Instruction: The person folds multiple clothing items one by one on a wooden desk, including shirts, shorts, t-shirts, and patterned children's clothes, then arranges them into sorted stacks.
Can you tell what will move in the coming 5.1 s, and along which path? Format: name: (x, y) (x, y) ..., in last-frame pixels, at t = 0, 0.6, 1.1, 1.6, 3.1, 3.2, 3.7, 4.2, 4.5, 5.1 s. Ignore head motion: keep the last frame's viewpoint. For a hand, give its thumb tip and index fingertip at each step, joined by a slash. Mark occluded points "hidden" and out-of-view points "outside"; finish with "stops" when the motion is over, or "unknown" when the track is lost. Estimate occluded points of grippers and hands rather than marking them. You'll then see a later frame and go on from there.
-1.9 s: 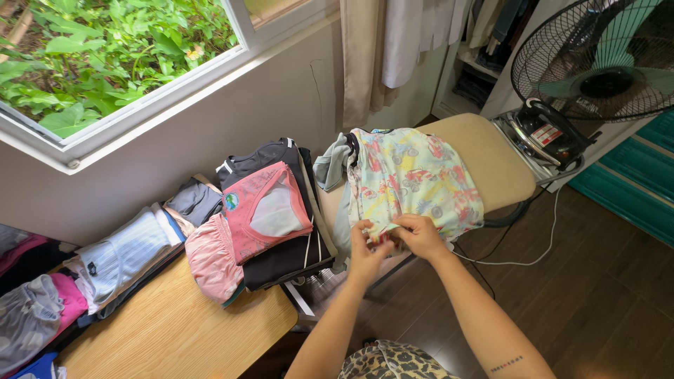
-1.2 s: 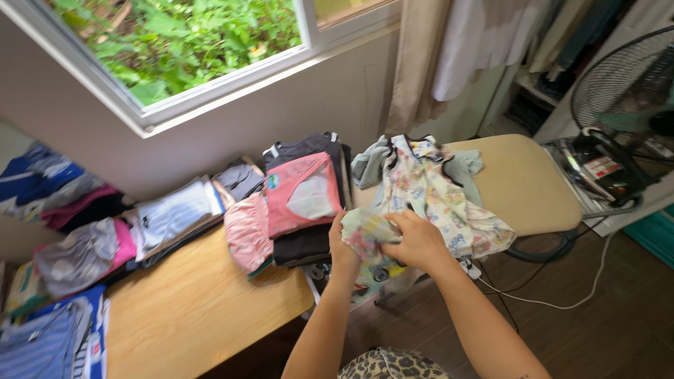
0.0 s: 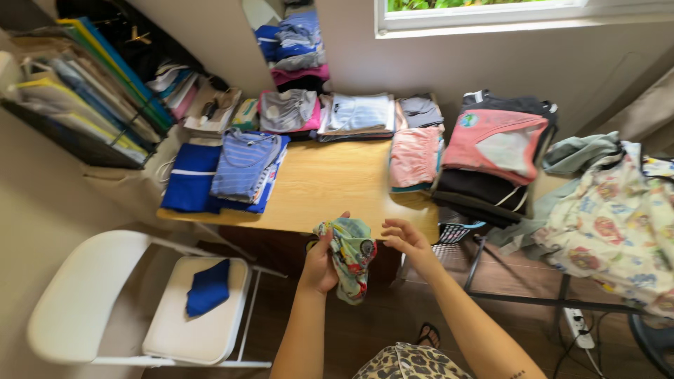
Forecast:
mint green car-print tank top: (350, 256) (328, 256) (319, 237) (310, 259) (315, 312) (305, 305) (313, 275) (321, 288) (316, 273) (311, 244)
left hand: (329, 226)/(349, 214) (274, 254)/(277, 258) (255, 241)/(271, 228) (265, 246)/(278, 233) (228, 333)/(221, 327) (199, 325)/(191, 324) (208, 309)/(216, 312) (218, 307)/(218, 305) (220, 295)/(222, 289) (288, 216)/(286, 198)
right hand: (390, 246)/(388, 225) (394, 195)/(384, 197) (362, 227)/(366, 203) (331, 243)/(322, 235) (392, 229)/(382, 227) (389, 227)/(380, 226) (401, 203)/(389, 197) (399, 201)/(389, 196) (396, 201)/(390, 198) (321, 229)/(317, 206)

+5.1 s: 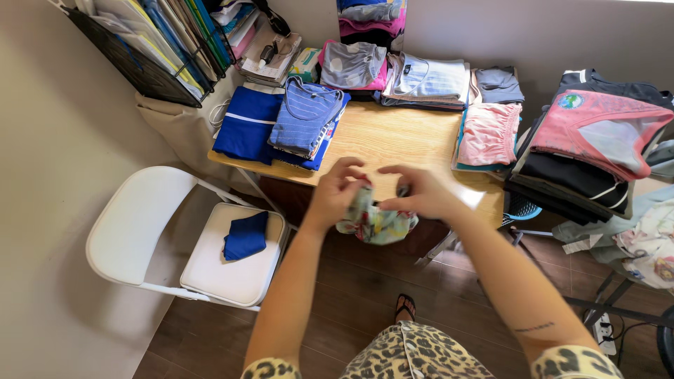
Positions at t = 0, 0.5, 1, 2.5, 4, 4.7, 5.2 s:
mint green car-print tank top: (376, 217) (407, 194) (421, 192) (390, 120) (379, 169) (385, 186) (382, 169)
left hand: (357, 184)/(359, 165) (386, 204)/(387, 194) (416, 195)/(424, 194) (321, 87)/(329, 83) (330, 179)/(345, 167) (349, 155)/(345, 150) (341, 145)/(344, 138)
right hand: (388, 203)/(385, 178) (403, 157)/(408, 161) (421, 159)/(426, 163) (464, 89)/(460, 82) (432, 204)/(438, 181) (429, 160)/(429, 155) (427, 159)/(435, 153)

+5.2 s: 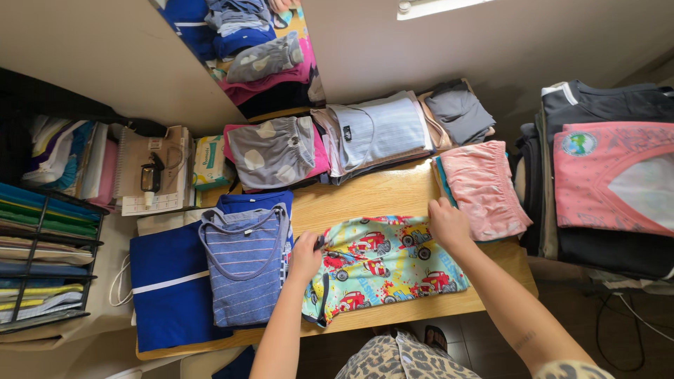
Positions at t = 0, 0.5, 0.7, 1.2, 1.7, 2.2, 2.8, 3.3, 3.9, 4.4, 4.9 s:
mint green car-print tank top: (384, 263) (381, 276) (376, 277) (424, 251) (426, 250) (418, 252) (400, 248) (405, 244) stops
left hand: (318, 250)/(318, 240) (319, 275)/(323, 272) (318, 274)/(323, 268) (330, 251)/(328, 244) (329, 232)/(331, 230) (343, 236)/(338, 230) (319, 243)/(318, 231) (356, 271)/(345, 275) (355, 261)/(347, 265) (342, 264)/(336, 261) (339, 282)/(334, 263)
right hand: (430, 222)/(436, 213) (450, 251)/(462, 247) (431, 255)/(442, 249) (520, 228)/(531, 223) (518, 223)/(530, 216) (501, 221)/(491, 210) (479, 226)/(470, 208) stops

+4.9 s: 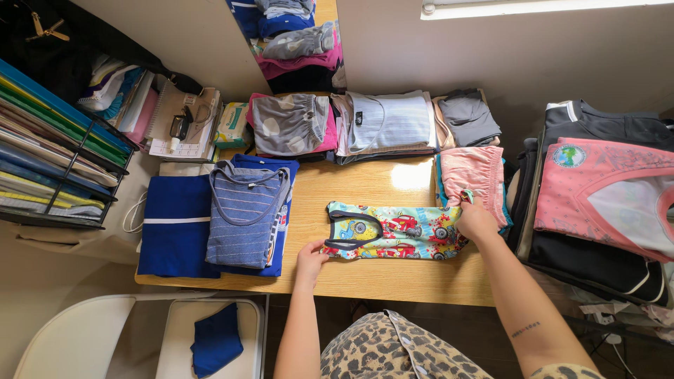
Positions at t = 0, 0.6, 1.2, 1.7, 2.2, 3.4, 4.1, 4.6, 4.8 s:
mint green car-print tank top: (396, 232) (430, 244) (431, 261) (397, 245) (382, 237) (238, 221) (247, 211) stops
left hand: (327, 256)/(327, 238) (349, 244)/(346, 233) (463, 279)/(457, 243) (364, 236)/(370, 214) (368, 228)/(374, 220) (232, 256)/(232, 252) (295, 235)/(256, 215) (547, 249)/(556, 202) (658, 296)/outside
right hand: (464, 220)/(462, 208) (512, 264)/(510, 223) (504, 301)/(517, 266) (437, 261)/(451, 243) (392, 246)/(399, 247) (226, 181)/(228, 164) (306, 205)/(296, 178) (552, 227)/(564, 196) outside

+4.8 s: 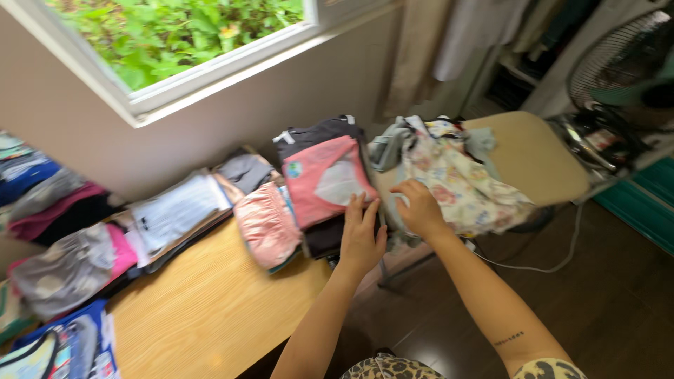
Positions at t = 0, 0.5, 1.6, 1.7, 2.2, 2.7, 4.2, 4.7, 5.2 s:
white Paw Patrol tank top with black trim: (455, 181) (446, 181) (456, 177) (456, 181) (421, 264) (345, 308) outside (280, 355) (312, 333)
left hand: (383, 228)/(375, 199) (422, 237)/(420, 241) (439, 231)/(433, 218) (441, 238)/(434, 225) (393, 257)/(396, 266) (311, 315)/(314, 304) (230, 373)/(257, 332) (212, 360)/(195, 359) (339, 344)/(340, 328)
right hand: (396, 199)/(393, 187) (450, 236)/(445, 230) (443, 223)/(434, 226) (440, 225)/(433, 228) (469, 202)/(454, 210) (374, 264)/(361, 263) (294, 373)/(273, 346) (303, 297)/(289, 300) (304, 342)/(275, 308)

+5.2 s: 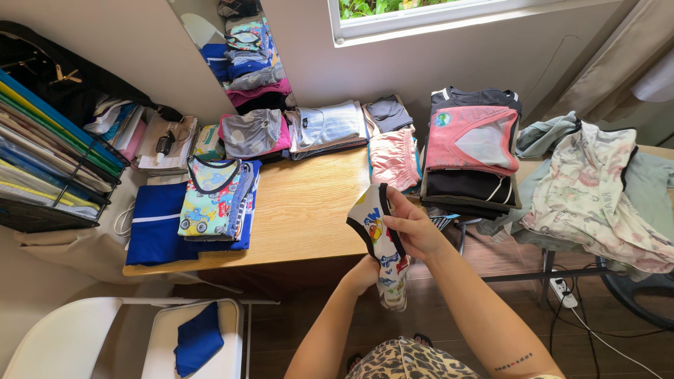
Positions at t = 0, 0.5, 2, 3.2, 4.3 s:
white Paw Patrol tank top with black trim: (381, 242) (393, 241) (342, 222) (330, 226) (309, 182)
left hand: (398, 263)/(403, 254) (358, 232)/(369, 220) (269, 202)/(267, 202) (292, 222)/(290, 221) (219, 209)/(202, 192)
right hand: (386, 220)/(376, 189) (431, 213)/(422, 180) (390, 158)/(391, 165) (338, 202)/(343, 204) (393, 157)/(392, 141)

